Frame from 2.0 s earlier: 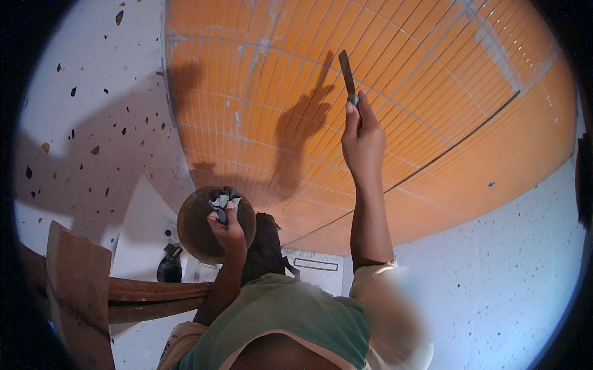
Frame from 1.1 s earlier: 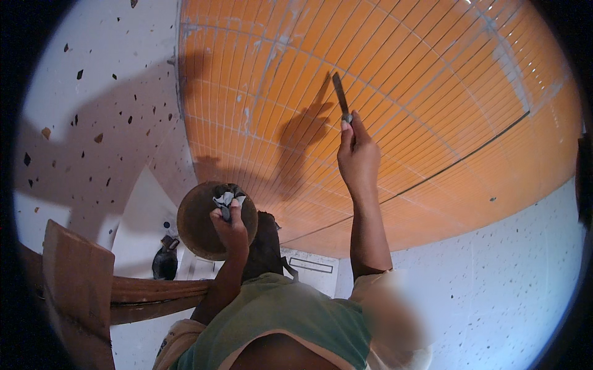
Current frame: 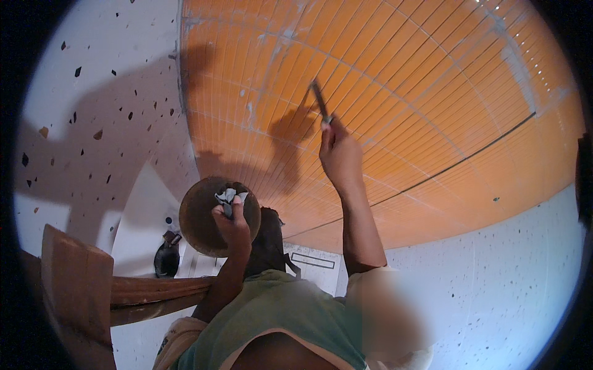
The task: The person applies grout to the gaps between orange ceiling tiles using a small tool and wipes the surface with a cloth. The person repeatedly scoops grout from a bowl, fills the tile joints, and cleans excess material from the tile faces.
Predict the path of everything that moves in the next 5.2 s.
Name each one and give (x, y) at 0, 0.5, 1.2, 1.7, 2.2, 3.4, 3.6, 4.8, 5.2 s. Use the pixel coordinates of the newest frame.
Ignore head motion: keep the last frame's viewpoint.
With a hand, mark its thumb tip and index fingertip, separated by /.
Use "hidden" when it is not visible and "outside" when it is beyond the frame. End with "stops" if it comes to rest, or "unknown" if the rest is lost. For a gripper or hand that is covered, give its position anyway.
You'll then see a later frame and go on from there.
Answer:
metal putty knife with green handle: (323, 109) (333, 94) (317, 97) (315, 101) (326, 78) (320, 73) (321, 71) (250, 193) (246, 218)
left hand: (238, 198)/(232, 208) (238, 200)/(232, 209) (237, 199)/(230, 208) (239, 198)/(232, 207) (241, 198)/(232, 206) (241, 197)/(232, 204) (241, 197)/(230, 204) (234, 198)/(235, 205) (240, 201)/(238, 191)
right hand: (326, 127)/(335, 117) (332, 117)/(341, 110) (318, 115)/(326, 104) (317, 119)/(324, 111) (331, 95)/(340, 88) (323, 91)/(332, 84) (322, 90)/(331, 82) (255, 200)/(252, 188) (256, 203)/(250, 201)

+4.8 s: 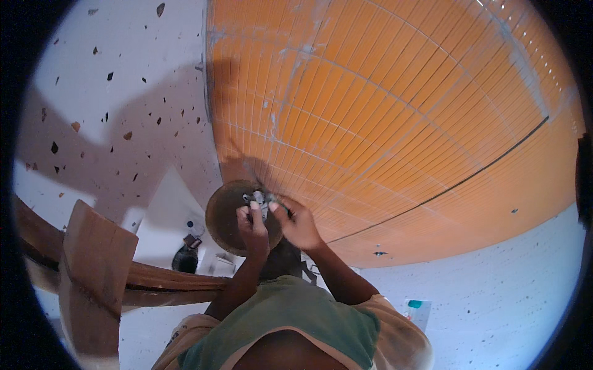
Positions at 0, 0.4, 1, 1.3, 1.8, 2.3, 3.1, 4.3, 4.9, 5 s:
metal putty knife with green handle: (271, 200) (266, 224) (246, 220) (252, 226) (247, 227) (236, 222) (224, 214) (243, 222) (250, 225) (252, 224)
small bucket with wire handle: (244, 218) (249, 217) (244, 221) (234, 227) (238, 222) (239, 226) (252, 222) (286, 229) stops
gray cloth rag: (258, 203) (260, 202) (291, 143) (344, 53) (335, 50) (397, 101) (424, 150) (473, 164) (458, 134) (449, 135)
left hand: (255, 204)/(256, 211) (260, 208)/(260, 198) (255, 212)/(253, 202) (254, 212)/(253, 204) (251, 213)/(251, 207) (247, 212)/(248, 209) (239, 205)/(240, 205) (263, 222)/(265, 220) (271, 227)/(272, 219) (273, 228)/(274, 220)
right hand: (275, 206)/(272, 195) (277, 210)/(271, 208) (307, 134)/(307, 133) (332, 37)/(341, 21) (342, 34)/(346, 21) (405, 89)/(415, 80) (423, 147)/(441, 141) (465, 159)/(478, 162) (452, 134)/(461, 129) (444, 136)/(452, 130)

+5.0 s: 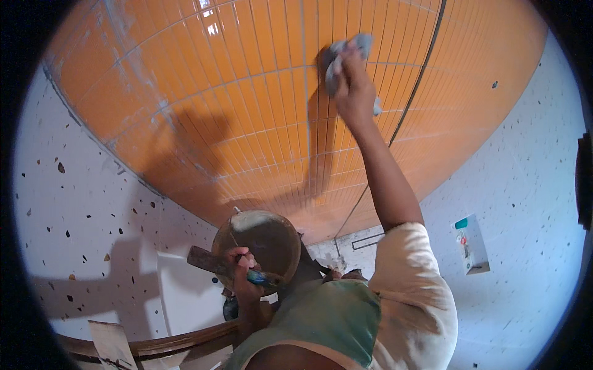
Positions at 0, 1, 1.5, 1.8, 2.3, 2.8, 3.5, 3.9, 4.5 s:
metal putty knife with green handle: (224, 267) (242, 265) (246, 262) (251, 263) (251, 260) (250, 261) (243, 263) (241, 263) (244, 255)
left hand: (242, 261)/(242, 252) (264, 261)/(262, 250) (268, 261)/(266, 250) (271, 262)/(268, 251) (272, 261)/(269, 251) (272, 262)/(269, 255) (265, 262)/(262, 253) (264, 262)/(261, 253) (267, 255)/(264, 246)
right hand: (341, 69)/(346, 55) (266, 255)/(262, 247) (255, 258)/(253, 254) (258, 250)/(256, 248) (271, 231)/(263, 233) (289, 239)/(283, 240) (260, 255)/(258, 254) (258, 254)/(264, 254) (264, 258)/(261, 256)

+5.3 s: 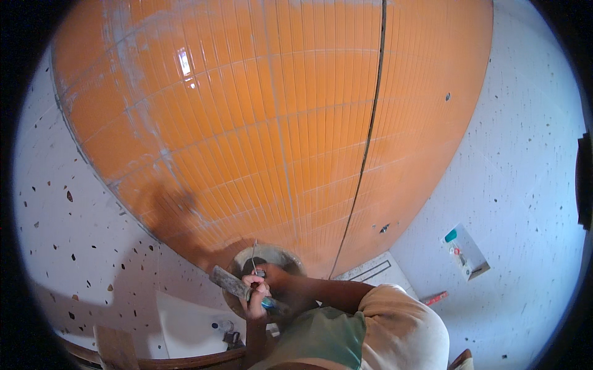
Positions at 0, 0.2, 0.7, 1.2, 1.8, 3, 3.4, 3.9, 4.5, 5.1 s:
small bucket with wire handle: (264, 282) (266, 281) (265, 279) (263, 278) (264, 274) (261, 279) (258, 276) (256, 278) (253, 280) (249, 283)
gray cloth rag: (260, 272) (259, 271) (305, 222) (332, 73) (350, 89) (290, 140) (250, 178) (248, 170) (232, 188) (200, 186)
right hand: (256, 287)/(252, 278) (251, 282)/(255, 280) (298, 224)/(301, 207) (332, 85)/(338, 71) (350, 103)/(354, 94) (298, 139)/(300, 131) (261, 178)/(256, 170) (260, 166)/(253, 156) (240, 190)/(233, 182) (210, 179)/(199, 174)

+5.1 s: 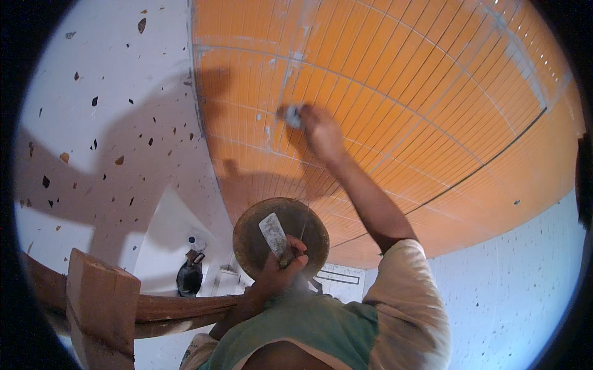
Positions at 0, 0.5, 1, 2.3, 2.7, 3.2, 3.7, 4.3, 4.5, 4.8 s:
gray cloth rag: (295, 116) (289, 90) (290, 94) (290, 57) (294, 54) (285, 83) (315, 196) (330, 228) (307, 232) (304, 242)
left hand: (304, 261)/(301, 251) (304, 260)/(301, 250) (305, 259)/(302, 249) (305, 258)/(302, 249) (305, 258)/(301, 249) (303, 260)/(299, 251) (303, 257)/(300, 253) (301, 256)/(294, 223) (299, 256)/(300, 234) (298, 253)/(305, 241)
right hand: (310, 116)/(303, 104) (311, 89)/(300, 73) (311, 91)/(302, 79) (312, 59)/(303, 45) (310, 66)/(302, 54) (300, 97)/(293, 82) (319, 201)/(326, 194) (333, 226)/(340, 217) (312, 236)/(322, 227) (318, 246)/(329, 240)

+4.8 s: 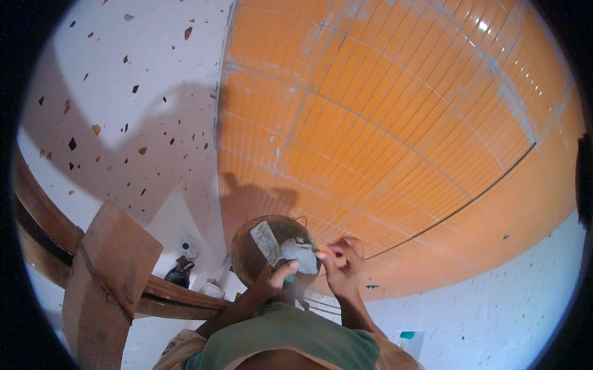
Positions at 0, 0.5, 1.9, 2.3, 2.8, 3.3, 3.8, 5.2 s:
metal putty knife with green handle: (273, 254) (272, 260) (353, 93) (349, 96) (360, 78) (338, 111) (352, 89) (337, 124)
left hand: (293, 265)/(301, 255) (294, 268)/(298, 256) (307, 273)/(298, 251) (310, 274)/(300, 250) (309, 274)/(300, 253) (309, 277)/(298, 253) stops
right hand: (313, 260)/(324, 255) (287, 294)/(299, 277) (352, 115)/(361, 98) (350, 121)/(359, 99) (356, 103)/(366, 84) (347, 124)/(352, 105) (359, 113)/(362, 93) (342, 145)/(348, 124)

